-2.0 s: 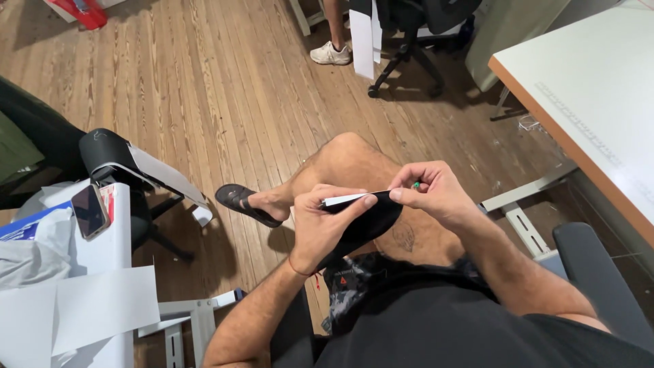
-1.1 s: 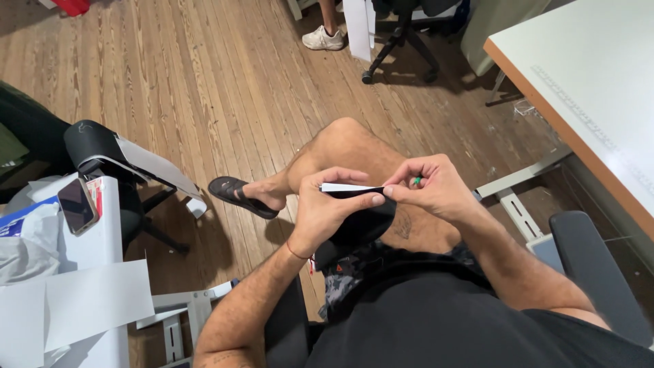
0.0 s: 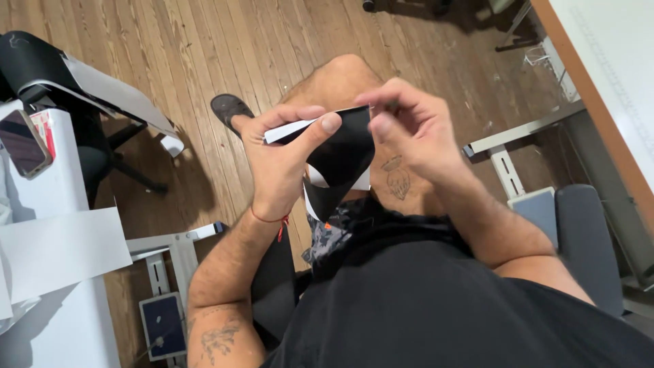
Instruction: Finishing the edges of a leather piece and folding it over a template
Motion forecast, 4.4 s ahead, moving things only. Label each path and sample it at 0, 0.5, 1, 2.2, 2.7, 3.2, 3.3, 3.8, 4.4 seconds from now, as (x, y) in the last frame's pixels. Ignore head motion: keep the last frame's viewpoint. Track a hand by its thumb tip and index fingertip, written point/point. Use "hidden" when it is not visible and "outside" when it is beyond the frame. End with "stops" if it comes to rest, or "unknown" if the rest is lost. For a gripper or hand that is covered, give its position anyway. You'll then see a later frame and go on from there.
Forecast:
black leather piece with white backing: (337, 153) (343, 160) (351, 155) (333, 165) (335, 173) (335, 173) (335, 174) (337, 170) (341, 174)
green-handled seam ripper: (401, 101) (401, 110) (402, 112) (400, 106) (396, 121) (390, 119) stops
left hand: (331, 117)/(320, 116) (358, 111)/(354, 118) (355, 112)/(363, 121) (347, 131)/(339, 131) (346, 141)/(334, 151) stops
right hand: (375, 114)/(370, 112) (366, 119)/(367, 114) (364, 123)/(371, 123) (397, 104)/(372, 98) (400, 130)/(377, 131) (393, 123)/(373, 129) (393, 122)/(373, 130) (392, 117)/(368, 128) (392, 108)/(373, 129)

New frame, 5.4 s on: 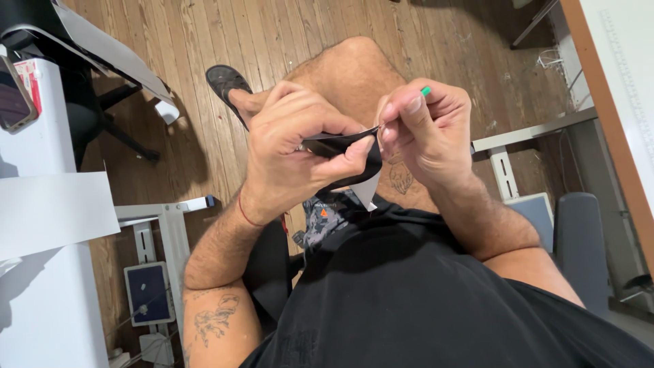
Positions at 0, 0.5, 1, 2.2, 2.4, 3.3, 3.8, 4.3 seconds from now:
green-handled seam ripper: (409, 106) (412, 109) hidden (383, 134) (382, 136) (378, 124) hidden hidden
left hand: (369, 131)/(355, 139) (366, 130)/(351, 139) (367, 129)/(354, 141) (367, 143)/(348, 149) (371, 146)/(355, 148) (369, 135)/(354, 136) (373, 137)/(357, 137) (369, 133)/(362, 119)
right hand: (410, 97)/(388, 118) (411, 105)/(389, 119) (406, 93)/(380, 119) (394, 135)/(373, 127) (391, 131)/(380, 129) (384, 120)/(373, 114) (379, 126)/(377, 121) (379, 116)/(377, 110)

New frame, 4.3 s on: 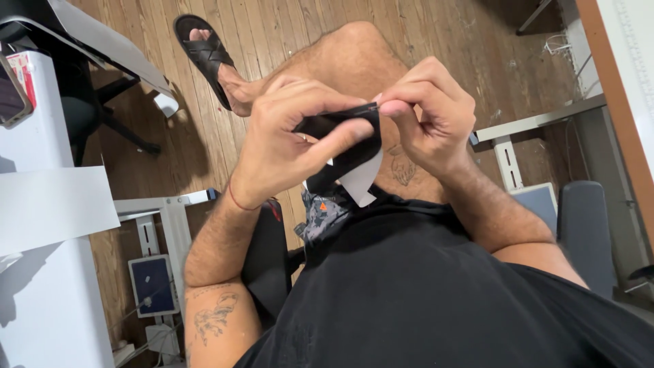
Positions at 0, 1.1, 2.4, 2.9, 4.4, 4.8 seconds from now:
black leather piece with white backing: (347, 153) (344, 153) (356, 149) (384, 151) (341, 70) (339, 70)
green-handled seam ripper: hidden hidden (416, 109) (432, 99) hidden hidden
left hand: (370, 123)/(362, 109) (364, 122)/(360, 115) (390, 113)/(367, 87) (378, 108)/(393, 80) (360, 100)/(382, 76) (376, 110)/(381, 76)
right hand: (380, 106)/(378, 99) (381, 106)/(389, 98) (384, 113)/(387, 117) (391, 103)/(403, 103) (442, 61)/(434, 40) (383, 72)/(383, 54)

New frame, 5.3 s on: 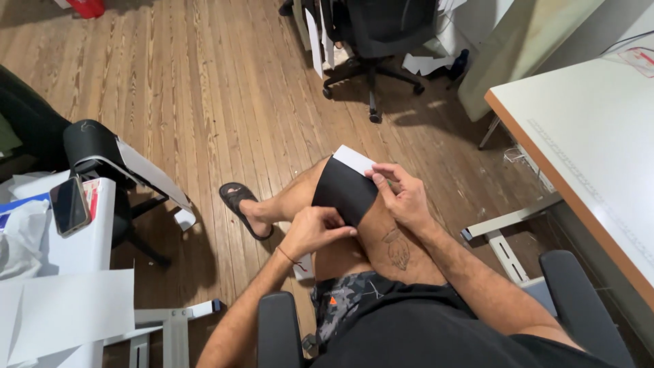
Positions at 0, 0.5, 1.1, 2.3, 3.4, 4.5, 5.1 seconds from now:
black leather piece with white backing: (343, 189) (331, 199) (331, 198) (335, 198) (340, 197) stops
green-handled seam ripper: hidden hidden hidden hidden (388, 173) (383, 187) (380, 190)
left hand: (353, 230)/(339, 226) (311, 264)/(303, 262) (314, 256)/(316, 256) (354, 195)/(358, 189) (362, 194)/(367, 178) (356, 195)/(361, 177) (358, 197)/(361, 177)
right hand: (373, 175)/(370, 167) (378, 172)/(375, 166) (374, 173)/(370, 167) (385, 169)/(375, 167) (393, 176)/(394, 171) (385, 188)/(384, 186) (382, 190)/(383, 189)

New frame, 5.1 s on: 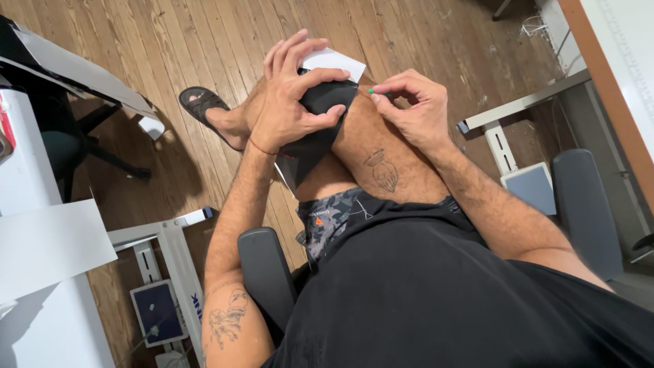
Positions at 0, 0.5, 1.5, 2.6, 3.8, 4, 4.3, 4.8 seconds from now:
black leather piece with white backing: (325, 102) (327, 104) (323, 98) (307, 96) (311, 79) (307, 77) (273, 104) (313, 84)
left hand: (343, 105)/(346, 77) (346, 106)/(350, 77) (350, 109)/(349, 88) (355, 111)/(360, 101) (381, 63)/(393, 34) (407, 46)/(421, 15) (388, 62)/(400, 31) (345, 103)/(354, 72)
right hand: (374, 93)/(375, 91) (370, 94)/(369, 89) (378, 96)/(378, 86) (287, 214)/(278, 214) outside unknown

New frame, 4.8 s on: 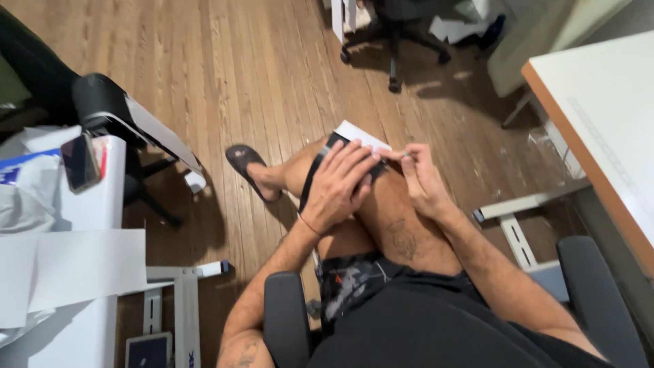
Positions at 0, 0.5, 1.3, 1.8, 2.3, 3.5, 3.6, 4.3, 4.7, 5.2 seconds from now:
black leather piece with white backing: (347, 158) (365, 161) (367, 165) (360, 166) (358, 161) (353, 161) (352, 162) (357, 159) (359, 162) (359, 165)
green-handled seam ripper: hidden (404, 158) (402, 175) (390, 170) stops
left hand: (371, 175)/(380, 153) (371, 175)/(382, 153) (372, 173)/(381, 152) (367, 175)/(374, 156) (370, 181)/(378, 168) (371, 180)/(380, 170) stops
right hand: (406, 155)/(404, 152) (404, 162)/(404, 157) (399, 171)/(402, 170) (390, 171)/(392, 165) (391, 175)/(390, 167) (392, 179)/(393, 165) (395, 180)/(395, 169) (397, 172)/(395, 171) stops

